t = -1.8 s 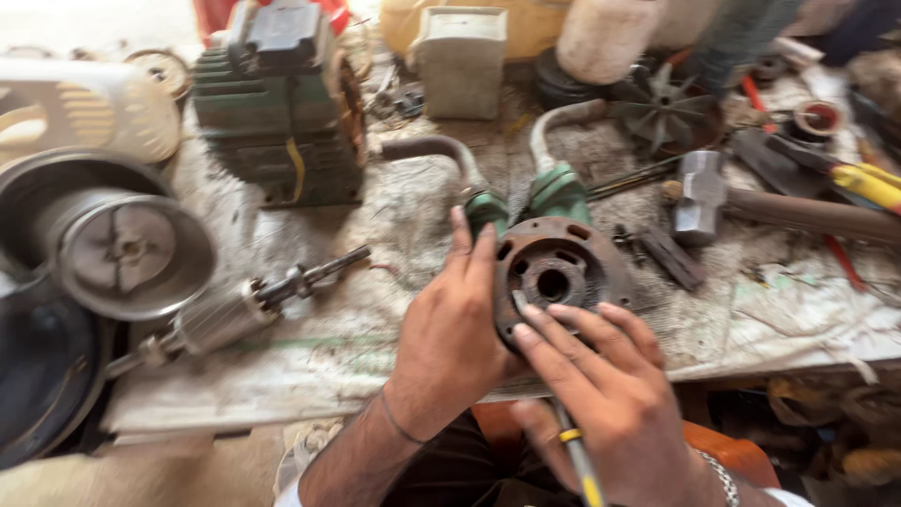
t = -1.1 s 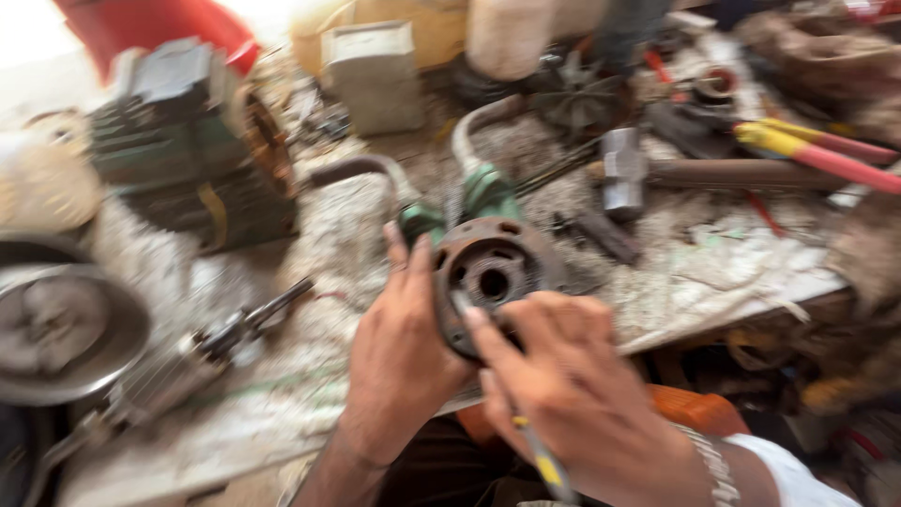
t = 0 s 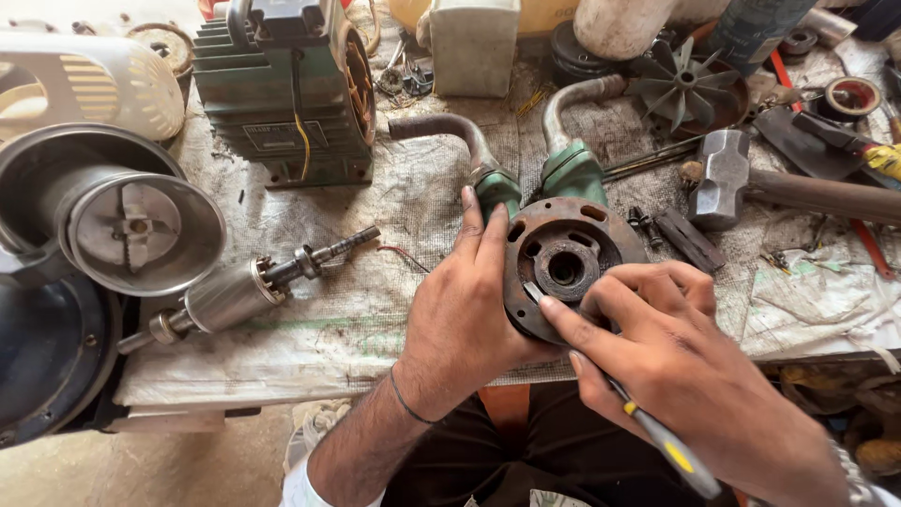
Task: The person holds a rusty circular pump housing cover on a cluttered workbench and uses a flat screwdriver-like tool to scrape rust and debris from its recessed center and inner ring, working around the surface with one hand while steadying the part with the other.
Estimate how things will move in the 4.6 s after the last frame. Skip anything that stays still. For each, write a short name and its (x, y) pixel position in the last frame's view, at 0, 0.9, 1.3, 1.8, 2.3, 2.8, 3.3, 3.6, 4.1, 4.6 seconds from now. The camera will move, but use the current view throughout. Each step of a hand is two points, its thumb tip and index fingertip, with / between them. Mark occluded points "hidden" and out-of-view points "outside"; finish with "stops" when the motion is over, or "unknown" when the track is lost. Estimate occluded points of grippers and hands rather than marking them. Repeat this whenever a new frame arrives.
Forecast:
metal file with grey and yellow handle: (619, 394) (653, 406) (670, 378) (589, 223) (589, 259) (737, 315) (694, 342) (684, 373) (583, 392) (578, 403)
left hand: (563, 344)/(489, 207) (572, 356)/(493, 205) (569, 363)/(492, 206) (567, 357)/(496, 208) (567, 358)/(494, 206) (570, 359)/(494, 206) (569, 357)/(496, 203) (579, 354)/(497, 207) (558, 337)/(495, 205) (555, 335)/(494, 205)
right hand: (584, 374)/(553, 310) (618, 369)/(568, 325) (575, 348)/(566, 322) (549, 285)/(538, 267) (561, 283)/(544, 272) (596, 309)/(583, 289) (594, 277)/(598, 261) (585, 310)/(585, 295) (560, 353)/(565, 291) (561, 346)/(558, 290)

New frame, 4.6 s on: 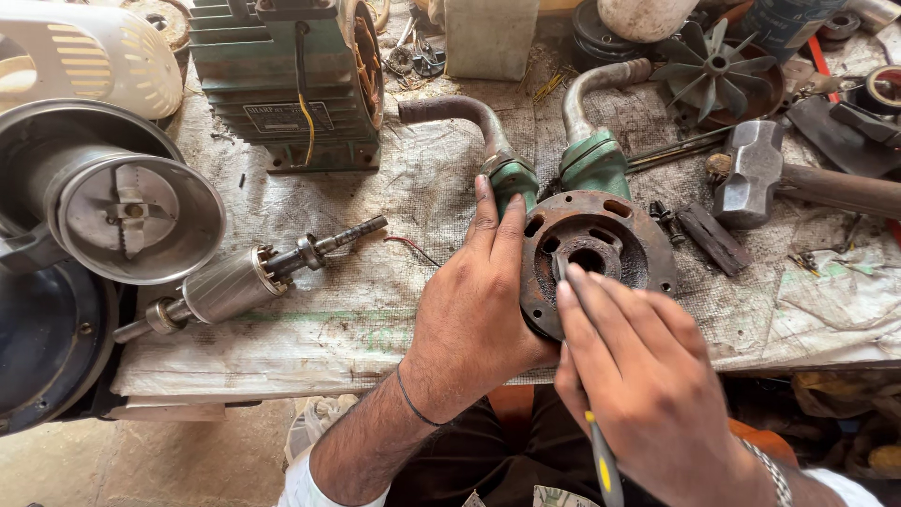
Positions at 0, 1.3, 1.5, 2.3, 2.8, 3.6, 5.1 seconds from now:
metal file with grey and yellow handle: (588, 403) (604, 425) (595, 406) (626, 444) (633, 420) (646, 426) (602, 408)
left hand: (564, 331)/(506, 195) (568, 330)/(504, 194) (574, 341)/(504, 195) (584, 354)/(506, 198) (587, 354)/(507, 195) (603, 344)/(496, 168) (583, 340)/(481, 208)
right hand: (572, 344)/(571, 286) (577, 351)/(570, 296) (577, 344)/(569, 286) (601, 374)/(587, 318) (601, 371)/(580, 306) (610, 371)/(589, 307) (585, 345)/(571, 288)

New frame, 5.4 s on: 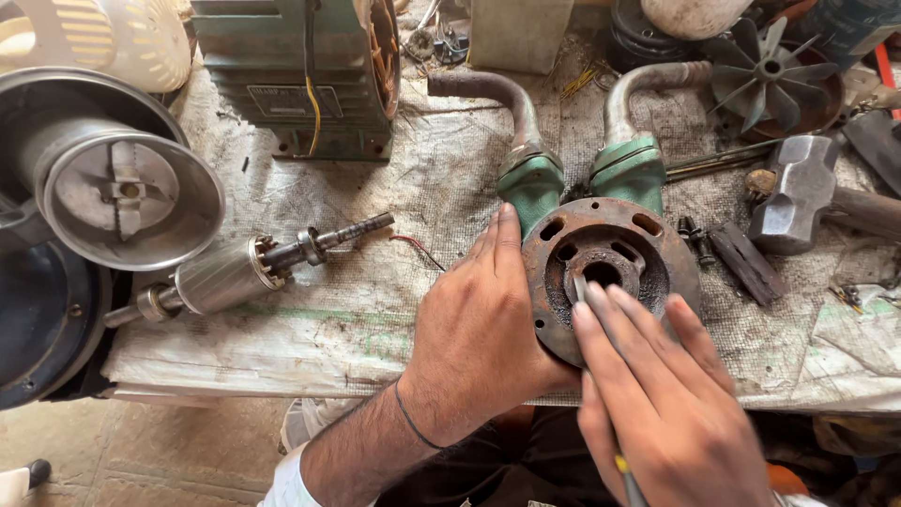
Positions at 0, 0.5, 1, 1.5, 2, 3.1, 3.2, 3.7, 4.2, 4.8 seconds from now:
metal file with grey and yellow handle: (617, 445) (607, 449) (606, 439) (599, 420) (606, 432) (597, 423) (598, 408) (597, 409) (699, 447) (675, 423)
left hand: (589, 358)/(498, 208) (584, 354)/(496, 209) (583, 351)/(494, 207) (578, 347)/(498, 206) (584, 347)/(496, 207) (583, 351)/(496, 208) (583, 346)/(497, 206) (579, 346)/(497, 203) (604, 385)/(500, 209) (606, 372)/(511, 193)
right hand: (598, 373)/(594, 311) (589, 366)/(588, 306) (589, 367)/(581, 307) (586, 353)/(582, 288) (586, 361)/(583, 300) (583, 350)/(583, 285) (587, 346)/(585, 280) (582, 344)/(582, 279) (657, 377)/(645, 307) (647, 360)/(633, 291)

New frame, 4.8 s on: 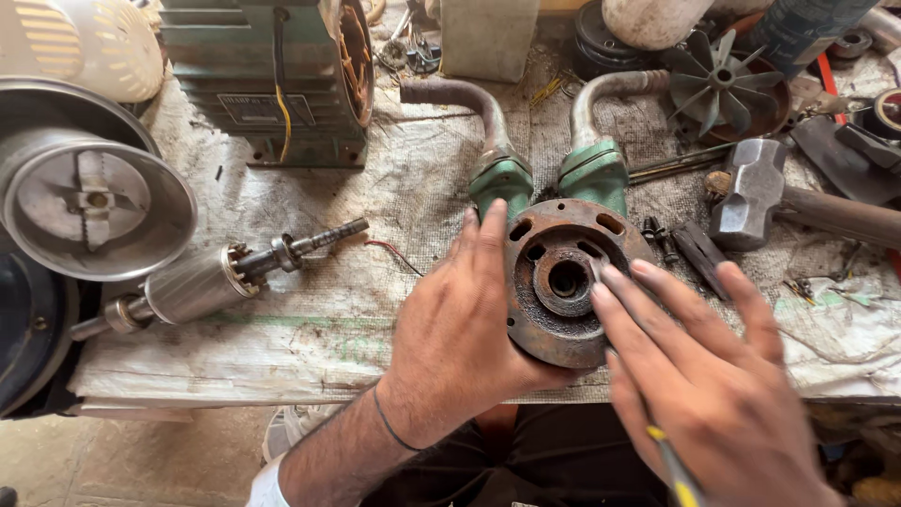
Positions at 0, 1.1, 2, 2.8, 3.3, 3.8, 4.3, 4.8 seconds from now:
metal file with grey and yellow handle: (648, 417) (674, 425) (677, 424) (691, 440) (667, 421) (652, 405) (655, 418) (672, 427)
left hand: (582, 370)/(485, 197) (584, 378)/(498, 205) stops
right hand: (621, 356)/(605, 290) (640, 371)/(620, 305) (623, 362)/(599, 292) (635, 376)/(611, 299) (637, 373)/(613, 302) (626, 364)/(602, 287) (630, 369)/(610, 296) (628, 366)/(603, 292)

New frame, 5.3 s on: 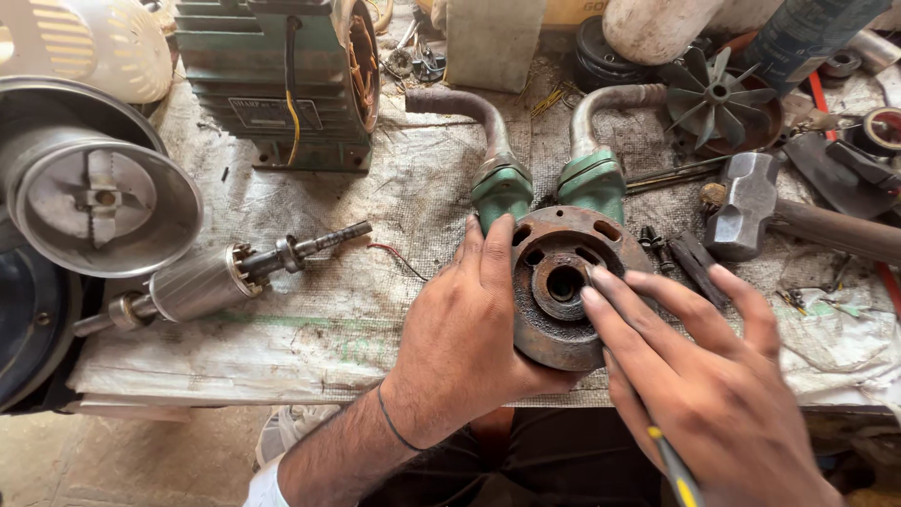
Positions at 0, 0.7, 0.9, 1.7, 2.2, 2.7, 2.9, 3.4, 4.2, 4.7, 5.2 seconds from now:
metal file with grey and yellow handle: (648, 417) (676, 412) (673, 402) (693, 449) (666, 412) (688, 403) (681, 389) (693, 394) (706, 387) stops
right hand: (621, 367)/(605, 298) (622, 347)/(607, 304) (624, 343)/(607, 301) (642, 382)/(627, 336) (625, 359)/(609, 306) (635, 348)/(609, 296) (626, 340)/(603, 290) (632, 338)/(605, 294) (633, 348)/(604, 301) (609, 335)/(577, 289) (621, 344)/(595, 299)

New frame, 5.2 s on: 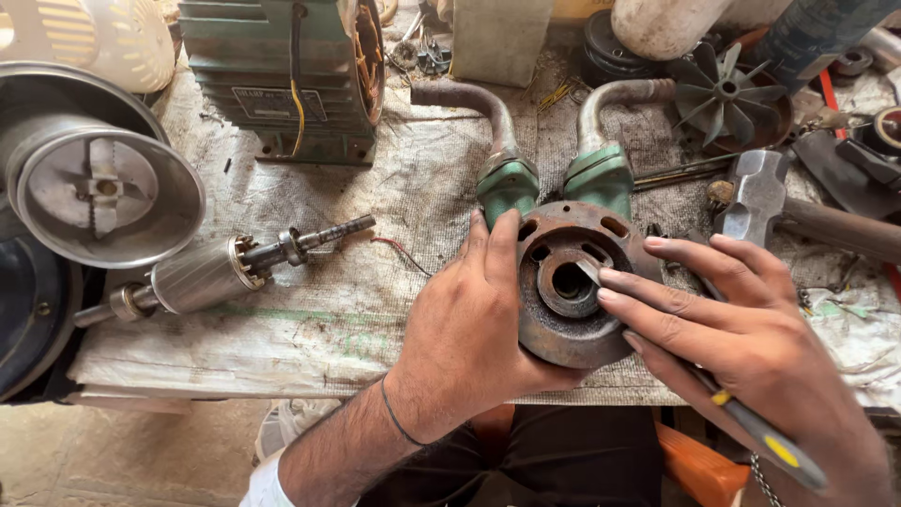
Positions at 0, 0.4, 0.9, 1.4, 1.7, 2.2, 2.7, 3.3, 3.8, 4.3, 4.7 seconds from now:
metal file with grey and yellow handle: (707, 384) (683, 374) (689, 367) (688, 361) (722, 358) (718, 352) (735, 351) (698, 341) (693, 344) (711, 349) (736, 349)
right hand: (624, 342)/(599, 296) (625, 337)/(598, 297) (623, 339)/(600, 302) (616, 332)/(586, 292) (630, 332)/(597, 289) (628, 332)/(593, 289) (636, 322)/(592, 280) (628, 319)/(593, 274) (628, 321)/(595, 281) (640, 327)/(603, 281) (634, 324)/(599, 279)

